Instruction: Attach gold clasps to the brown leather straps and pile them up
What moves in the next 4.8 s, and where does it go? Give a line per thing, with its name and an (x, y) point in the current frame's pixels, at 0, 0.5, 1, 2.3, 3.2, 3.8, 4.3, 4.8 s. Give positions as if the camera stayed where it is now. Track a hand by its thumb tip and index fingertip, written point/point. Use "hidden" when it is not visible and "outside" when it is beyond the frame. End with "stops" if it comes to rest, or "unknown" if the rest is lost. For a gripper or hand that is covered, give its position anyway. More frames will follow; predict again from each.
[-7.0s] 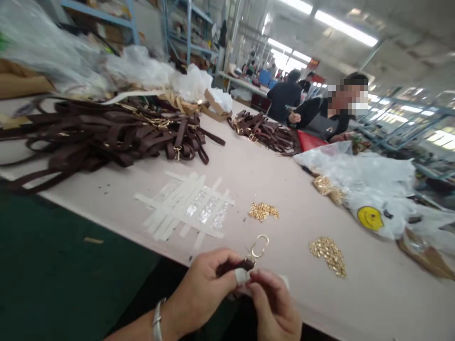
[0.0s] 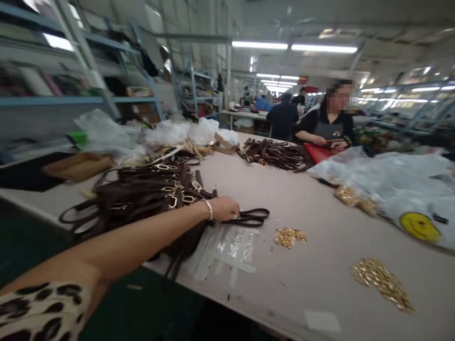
brown leather strap with gold clasp: hidden hidden hidden (218, 291) (230, 275) (237, 262) (249, 280) (255, 292)
brown leather strap with gold clasp: (243, 221) (240, 231) stops
brown leather strap with gold clasp: (250, 213) (245, 221) stops
bunch of brown leather straps: (160, 197) (163, 208) (158, 209) stops
left hand: (237, 216)/(239, 212) (189, 242)/(203, 237) (139, 295)/(150, 282) (224, 296)/(229, 299) (234, 277)/(237, 276) (238, 271)/(245, 262) (244, 295)/(261, 276) (256, 304)/(268, 295)

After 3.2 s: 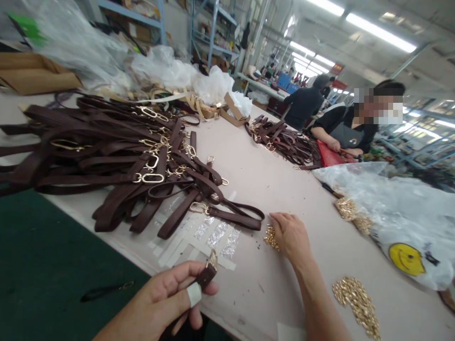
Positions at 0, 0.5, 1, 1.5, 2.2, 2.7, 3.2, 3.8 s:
brown leather strap with gold clasp: (205, 276) (219, 261) (229, 288) (234, 304) (247, 326) (246, 318) (245, 310) (253, 320)
left hand: (211, 283)/(214, 275) (217, 273)/(229, 262) (219, 310)/(248, 290) (232, 324)/(251, 314) outside/(247, 310) unknown
right hand: (276, 219)/(270, 215) (249, 260)/(252, 255) (236, 297)/(236, 295) (241, 317)/(240, 314) outside (356, 306)/(350, 295) (360, 310)/(360, 307) outside

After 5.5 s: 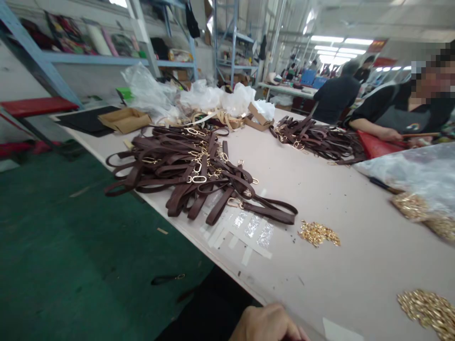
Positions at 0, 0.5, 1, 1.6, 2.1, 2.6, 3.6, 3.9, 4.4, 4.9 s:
brown leather strap with gold clasp: (262, 211) (262, 211) (267, 219) (244, 245) (243, 252) (248, 251) (264, 285) (268, 292) (278, 291) (272, 294)

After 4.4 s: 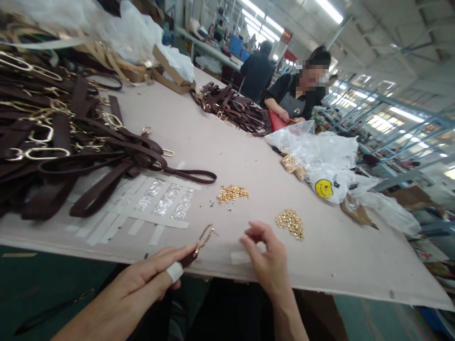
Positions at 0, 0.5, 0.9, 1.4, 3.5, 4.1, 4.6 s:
brown leather strap with gold clasp: (186, 173) (186, 173) (186, 173) (186, 173) (187, 191) (170, 221) (171, 237)
left hand: (178, 266)/(190, 249) (193, 274)/(193, 266) (194, 267)/(200, 254) (192, 268)/(201, 259) (180, 179)/(181, 182) (169, 231)/(182, 214) (176, 258)/(188, 226)
right hand: (246, 239)/(250, 225) (282, 226)/(277, 220) (260, 234)/(264, 227) (200, 261)/(199, 258) unknown

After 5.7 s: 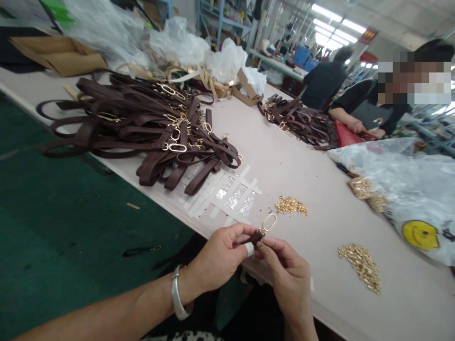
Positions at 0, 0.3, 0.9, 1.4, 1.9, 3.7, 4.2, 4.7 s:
brown leather strap with gold clasp: (255, 239) (254, 241) (269, 246) (269, 243) (261, 243) (275, 279) hidden hidden
brown leather strap with gold clasp: hidden hidden hidden hidden (224, 153) (224, 153) (225, 149) (238, 185)
left hand: (259, 249)/(266, 238) (257, 251)/(267, 240) (262, 256)/(272, 244) (273, 250)/(272, 236) (269, 260)/(266, 247) (274, 292)/(271, 288) (232, 165)/(241, 160) (232, 180)/(243, 184)
right hand: (265, 249)/(262, 245) (261, 250)/(257, 247) (271, 250)/(277, 253) (348, 257)/(344, 250) (340, 254)/(338, 250) unknown

